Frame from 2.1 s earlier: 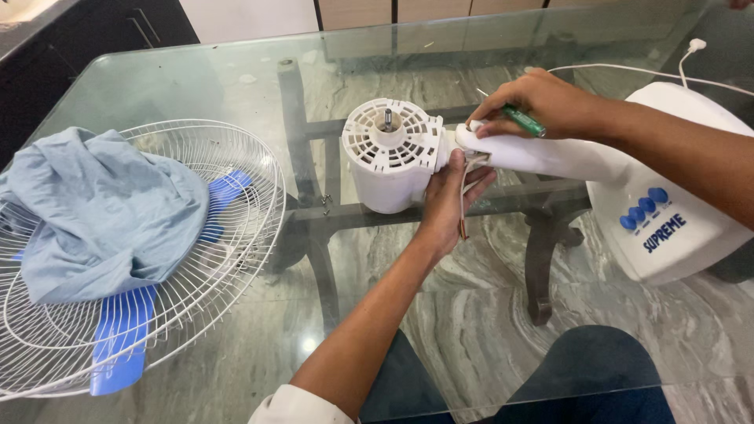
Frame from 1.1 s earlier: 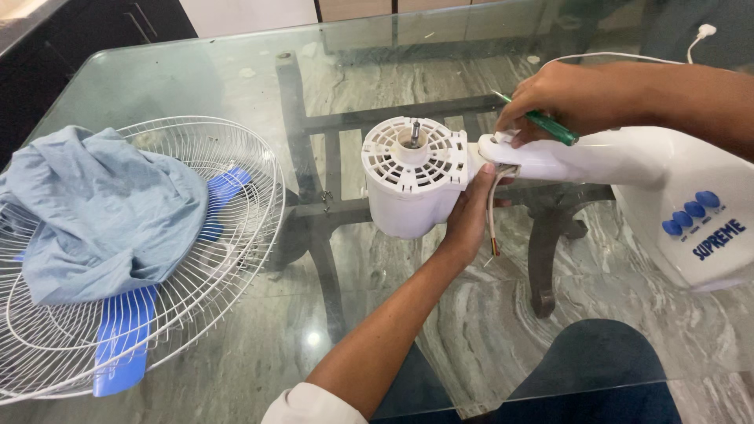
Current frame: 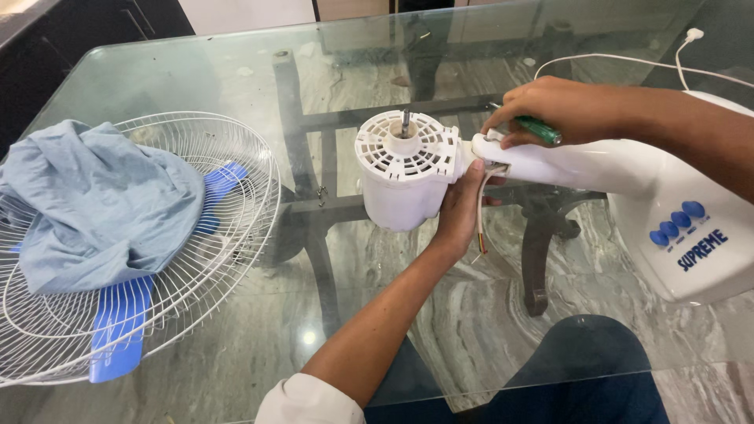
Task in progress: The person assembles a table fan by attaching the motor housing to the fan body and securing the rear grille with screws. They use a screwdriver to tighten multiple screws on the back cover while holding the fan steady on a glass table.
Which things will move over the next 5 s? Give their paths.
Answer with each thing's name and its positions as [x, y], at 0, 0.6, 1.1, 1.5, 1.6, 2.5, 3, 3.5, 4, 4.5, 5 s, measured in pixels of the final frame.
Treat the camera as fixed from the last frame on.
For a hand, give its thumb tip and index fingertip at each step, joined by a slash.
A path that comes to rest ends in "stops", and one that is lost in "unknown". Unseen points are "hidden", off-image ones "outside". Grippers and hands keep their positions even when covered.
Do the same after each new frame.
green-handled screwdriver: [533, 126] [516, 126] [541, 143] [526, 142] [508, 138] [506, 152] [518, 131] [522, 130] [552, 139] [536, 137] [532, 131]
white fan base with neck: [681, 194] [677, 196] [679, 196] [676, 193] [674, 191] [687, 190] [685, 190] [690, 193] [692, 191] [691, 186] [693, 179]
right hand: [502, 152]/[487, 136] [524, 147]/[504, 134] [531, 137]/[500, 136] [526, 129]/[494, 129] [517, 141]/[496, 128] [514, 142]/[489, 134] [518, 128]/[522, 123] [487, 140]/[512, 126] [513, 142]/[497, 132] [497, 148]/[522, 127] [496, 144]/[528, 132]

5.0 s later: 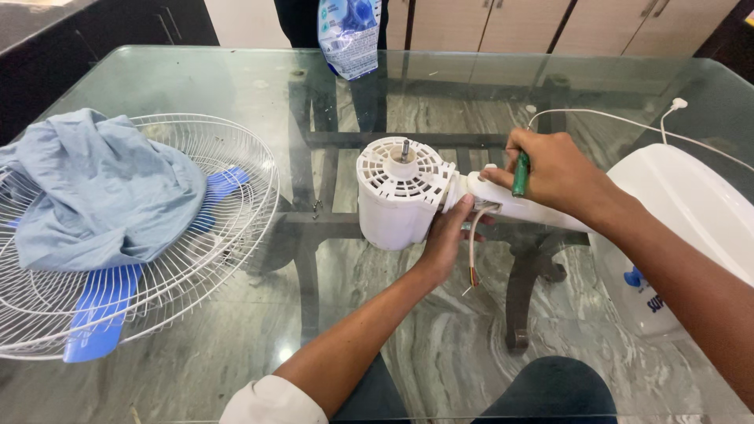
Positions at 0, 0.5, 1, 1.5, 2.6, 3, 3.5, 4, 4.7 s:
green-handled screwdriver: [521, 170] [527, 181] [516, 165] [515, 165] [538, 174] [518, 168] [531, 181] [511, 171] [512, 175]
white fan base with neck: [666, 230] [673, 227] [672, 217] [669, 218] [660, 219] [669, 213] [673, 214] [669, 215] [663, 227]
left hand: [466, 196]/[486, 198] [476, 201]/[484, 198] [479, 200]/[491, 201] [478, 199]/[489, 198] [484, 205]/[491, 201] stops
right hand: [487, 178]/[517, 170] [509, 180]/[503, 160] [493, 175]/[508, 159] [470, 178]/[507, 159] [511, 174]/[513, 171] [481, 180]/[517, 165] [506, 178]/[508, 170] [478, 174]/[508, 166] [482, 179]/[503, 166]

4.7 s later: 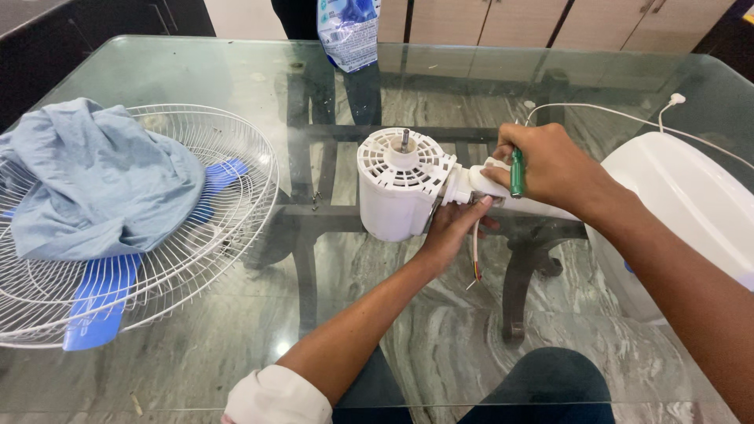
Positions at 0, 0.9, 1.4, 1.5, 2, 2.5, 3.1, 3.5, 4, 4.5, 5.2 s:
green-handled screwdriver: [517, 170] [551, 149] [526, 171] [534, 172] [540, 169] [535, 167] [532, 165] [534, 179] [540, 169] [543, 163] [526, 164]
white fan base with neck: [666, 221] [662, 234] [663, 238] [664, 239] [660, 235] [663, 237] [663, 236] [664, 236] [665, 233] [662, 227] [668, 223]
right hand: [487, 173]/[508, 160] [513, 152]/[550, 152] [505, 182]/[515, 163] [511, 181]/[521, 165] [528, 176]/[534, 160] [503, 183]/[530, 163] [517, 176]/[520, 157] [504, 185]/[513, 169] [513, 164]/[518, 155] [514, 172]/[538, 156] [497, 178]/[522, 158]

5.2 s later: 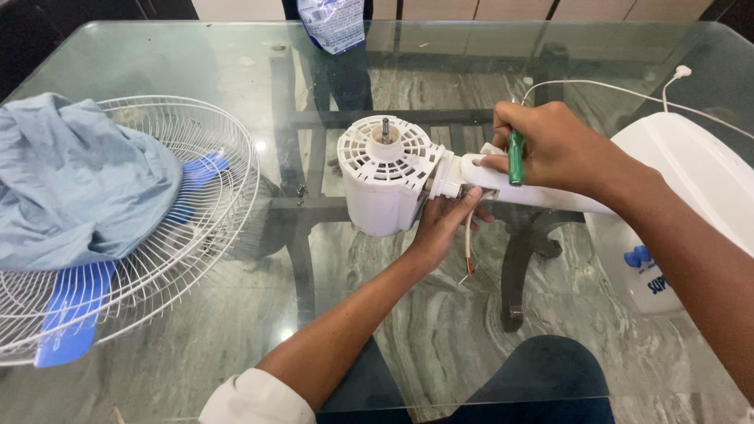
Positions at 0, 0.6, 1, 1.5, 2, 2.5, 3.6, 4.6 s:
green-handled screwdriver: [515, 153] [548, 178] [561, 185] [563, 182] [563, 225] [545, 235] [546, 238] [534, 236]
white fan base with neck: [662, 212] [699, 214] [697, 211] [679, 187] [686, 178] [694, 179] [676, 200] [632, 206]
small white locking knob: [491, 151] [543, 141] [560, 141] [568, 133] [541, 172] [522, 184] [525, 187] [515, 186]
left hand: [475, 192]/[485, 188] [475, 194]/[492, 195] [455, 183]/[487, 182] [453, 183]/[489, 186] [463, 184]/[485, 188] [471, 186]/[477, 177] [458, 194]/[470, 185] [474, 201]/[466, 214]
right hand: [484, 168]/[511, 147] [530, 148]/[556, 153] [552, 147]/[571, 159] [561, 136]/[569, 151] [531, 172]/[562, 202] [512, 188]/[547, 215] [515, 193]/[547, 217] [507, 188]/[527, 205]

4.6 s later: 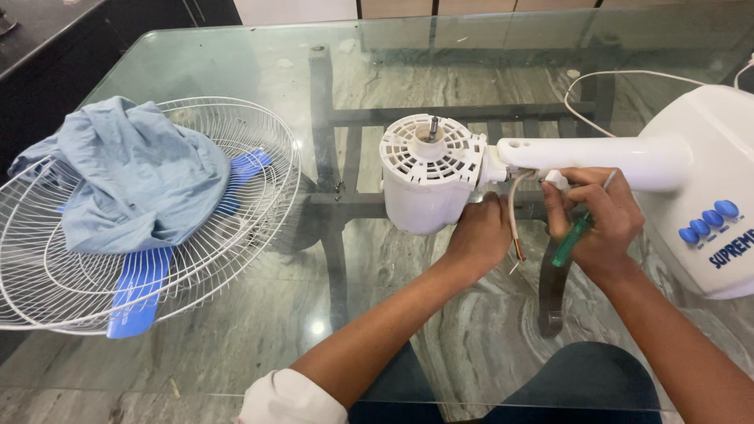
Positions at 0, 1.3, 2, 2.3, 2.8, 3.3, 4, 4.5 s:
green-handled screwdriver: [576, 232] [508, 281] [522, 284] [522, 284] [523, 284] [525, 282] [547, 231] [574, 208]
white fan base with neck: [701, 184] [701, 184] [701, 184] [701, 184] [701, 184] [701, 184] [701, 184] [719, 208]
small white locking knob: [555, 180] [466, 240] [395, 230] [369, 227] [332, 221] [331, 219] [327, 230] [327, 230]
left hand: [511, 197]/[502, 210] [456, 229]/[467, 215] [327, 211]/[325, 197] [334, 215]/[325, 196] [346, 218]/[325, 201] [351, 222]/[318, 198] [435, 236]/[371, 175] [470, 213]/[367, 159]
right hand: [547, 183]/[568, 200] [474, 257]/[487, 253] [481, 244]/[506, 257] [482, 245]/[507, 260] [483, 245]/[507, 259] [486, 237]/[511, 255] [503, 222]/[541, 180] [553, 204]/[574, 154]

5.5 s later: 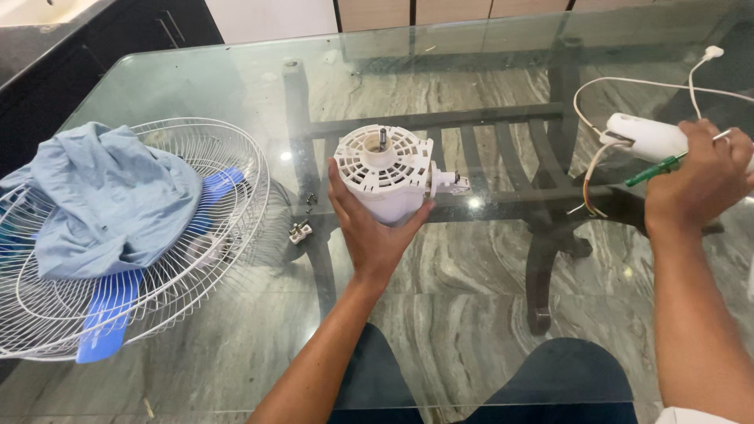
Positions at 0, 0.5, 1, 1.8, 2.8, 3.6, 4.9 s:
green-handled screwdriver: [664, 166] [659, 169] [585, 189] [735, 244] [528, 209] [522, 179] [495, 196]
white fan motor housing: [384, 174] [389, 177] [396, 177] [398, 144] [362, 128] stops
white fan base with neck: [719, 155] [705, 160] [709, 169] [740, 199] [599, 176] [535, 164] [531, 161]
left hand: [431, 204]/[327, 161] [422, 203]/[356, 159] [416, 202]/[371, 155] [413, 165]/[371, 116] [512, 231]/[494, 177] [459, 181]/[432, 134] [456, 181]/[436, 136]
right hand: [688, 178]/[680, 150] [649, 179]/[672, 157] [567, 153]/[549, 163] [723, 223]/[732, 218] [509, 184]/[534, 159] [492, 148]/[509, 156] [490, 175]/[504, 178]

